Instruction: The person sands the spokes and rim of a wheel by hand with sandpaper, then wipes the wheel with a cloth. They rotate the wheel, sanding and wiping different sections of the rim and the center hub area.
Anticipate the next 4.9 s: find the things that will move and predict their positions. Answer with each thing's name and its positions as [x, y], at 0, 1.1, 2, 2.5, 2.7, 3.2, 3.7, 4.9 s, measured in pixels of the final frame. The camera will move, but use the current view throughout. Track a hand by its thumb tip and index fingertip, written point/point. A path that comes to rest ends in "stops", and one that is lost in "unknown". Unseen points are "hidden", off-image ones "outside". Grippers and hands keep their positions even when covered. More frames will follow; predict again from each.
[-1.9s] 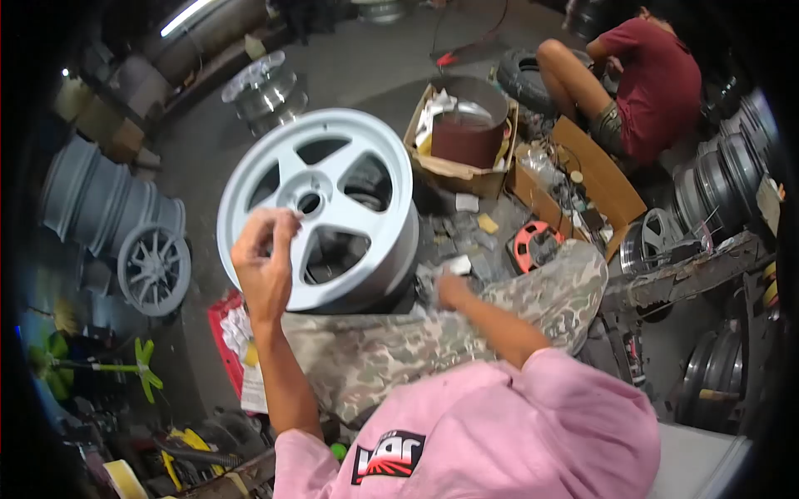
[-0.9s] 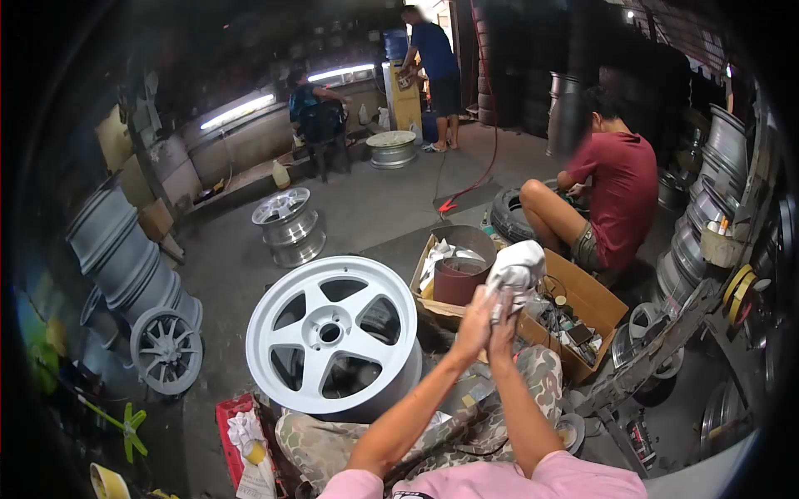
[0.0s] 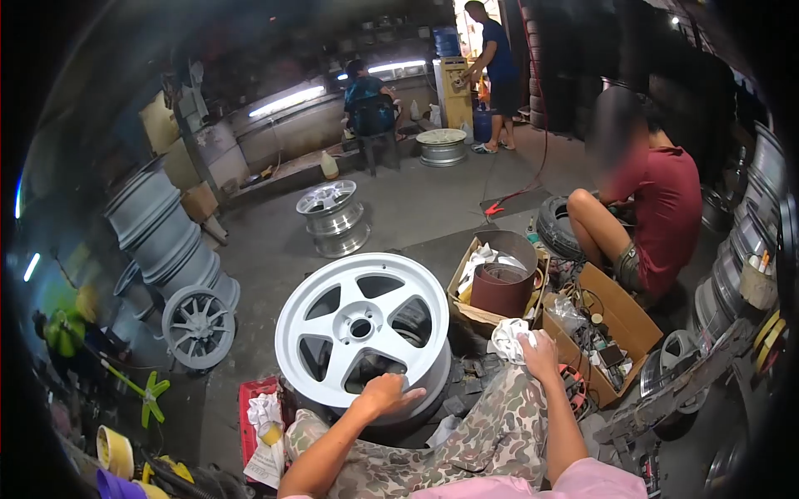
stained white wiping cloth: [511, 339] [376, 387] [312, 290] [423, 332] [398, 369] [424, 323] [392, 380] [437, 269]
left hand: [425, 392]/[399, 387] [292, 311]/[278, 306] [287, 318]/[289, 325] [287, 318]/[282, 323] [287, 294]/[274, 286] [312, 182]/[304, 143] [291, 320]/[282, 317] [315, 412]/[296, 401]
right hand: [523, 336]/[529, 340] [377, 401]/[380, 384] [331, 287]/[311, 287] [428, 350]/[439, 340] [391, 386]/[415, 374] [446, 337]/[446, 321] [400, 391]/[402, 375] [447, 255]/[440, 237]

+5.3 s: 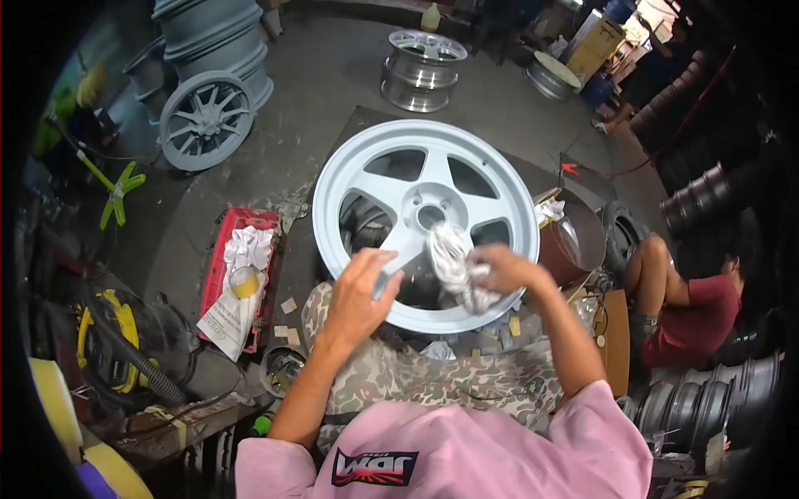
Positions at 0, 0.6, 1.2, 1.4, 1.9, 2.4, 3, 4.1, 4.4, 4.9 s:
pale grey five-spoke wheel: [428, 222] [428, 222] [429, 221] [431, 217] [436, 222] [436, 222] [436, 222] [450, 227] [447, 227] [484, 239]
stained white wiping cloth: [458, 264] [580, 155] [571, 182] [433, 231] [569, 200] [519, 314] hidden [488, 337] stops
left hand: [392, 272]/[390, 255] [470, 278]/[451, 265] [467, 336]/[449, 307] [468, 337]/[455, 303] [488, 313]/[482, 295] [643, 463]/[658, 454] [669, 473]/[668, 471] [481, 334]/[456, 315] [435, 339]/[420, 309] [498, 325]/[487, 296]
right hand: [501, 259]/[508, 247] [552, 193]/[567, 193] [552, 201]/[561, 188] [419, 244]/[436, 237] [579, 191]/[567, 198] [515, 316]/[517, 312] [616, 142]/[622, 109] [551, 316]/[551, 316] [547, 321]/[546, 325] [502, 311]/[505, 312]

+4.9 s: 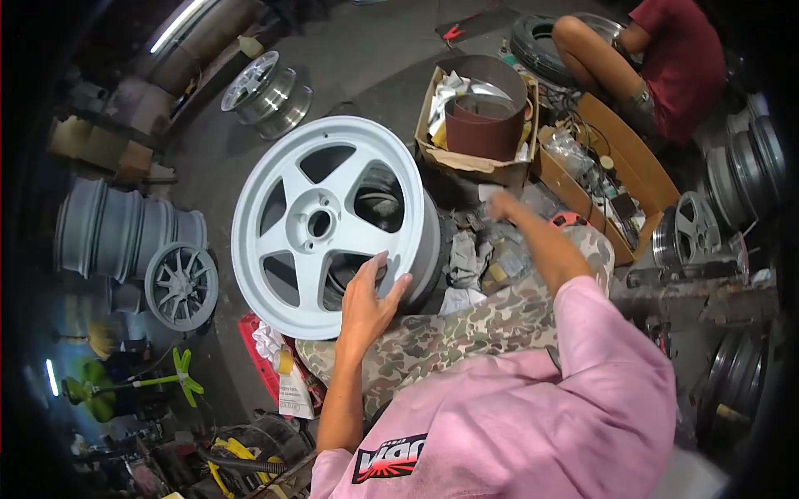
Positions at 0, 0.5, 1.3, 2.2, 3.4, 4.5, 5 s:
pale grey five-spoke wheel: [325, 226] [320, 223] [327, 206] [292, 240] [320, 254] [333, 229] [332, 229]
stained white wiping cloth: [467, 259] [453, 261] [447, 299] [444, 302] hidden hidden [484, 244]
crumpled white rag: [459, 299] [459, 299] hidden hidden [468, 300] [455, 333] [461, 281]
left hand: [408, 277]/[384, 258] [383, 321]/[351, 298] [370, 317]/[358, 293] [384, 324]/[382, 315] [382, 310]/[367, 284] [301, 341]/[318, 345] [301, 341]/[317, 348]
right hand: [487, 213]/[493, 211] [450, 272]/[461, 264] [455, 289]/[459, 277] [452, 297]/[461, 289] [482, 302]/[488, 301] [429, 342]/[427, 347] [489, 246]/[498, 238]

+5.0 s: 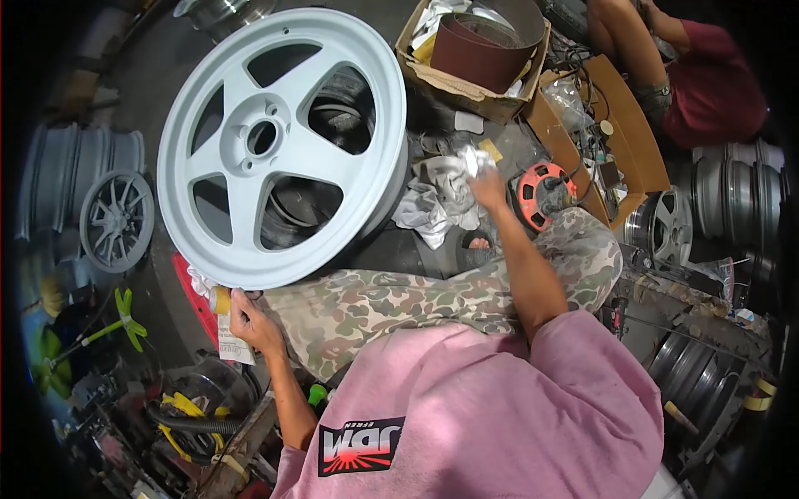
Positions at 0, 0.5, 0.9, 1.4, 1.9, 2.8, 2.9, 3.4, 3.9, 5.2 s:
pale grey five-spoke wheel: [277, 146] [268, 142] [268, 140] [270, 143] [268, 142] [280, 134] [258, 150] stops
small pale sandpaper piece: [468, 121] [468, 121] [468, 121] [468, 121] [461, 117] [431, 101] [383, 81] [409, 75] [212, 53] [154, 225]
left hand: [236, 291]/[254, 296] [236, 292]/[252, 298] [240, 294]/[255, 299] [235, 291]/[251, 301] [233, 295]/[253, 302] [164, 174]/[181, 173] [159, 190]/[179, 184] [207, 267]/[207, 259] [221, 272]/[225, 280] [186, 320]/[198, 314]
right hand: [460, 182]/[471, 174] [398, 274]/[401, 272] [411, 285]/[412, 280] [471, 140]/[477, 140] [477, 143]/[481, 145] [433, 118]/[437, 109] [389, 107]/[392, 95] [406, 96]/[412, 85] [209, 65]/[209, 57] [181, 245]/[181, 236]

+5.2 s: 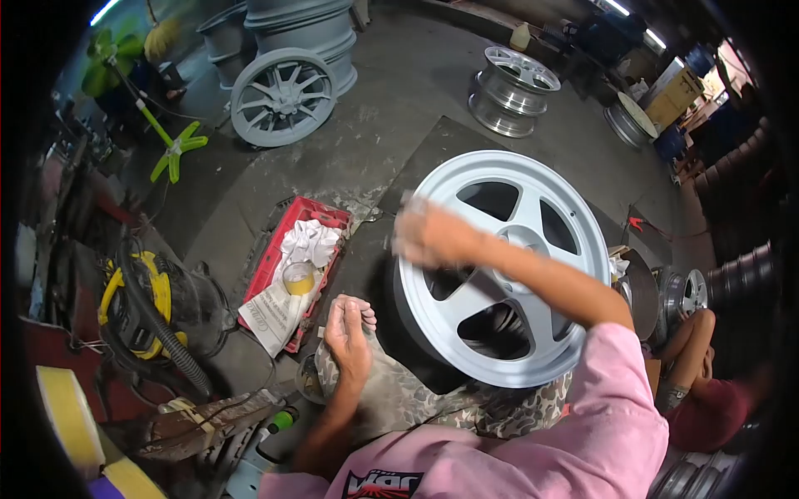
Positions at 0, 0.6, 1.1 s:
small pale sandpaper piece: [407, 203] [609, 334] [515, 388]
left hand: [348, 302]/[361, 311] [373, 294]/[387, 303] [506, 379]/[496, 362]
right hand: [409, 249]/[411, 241] [623, 317]/[612, 322] [520, 401]/[525, 387]

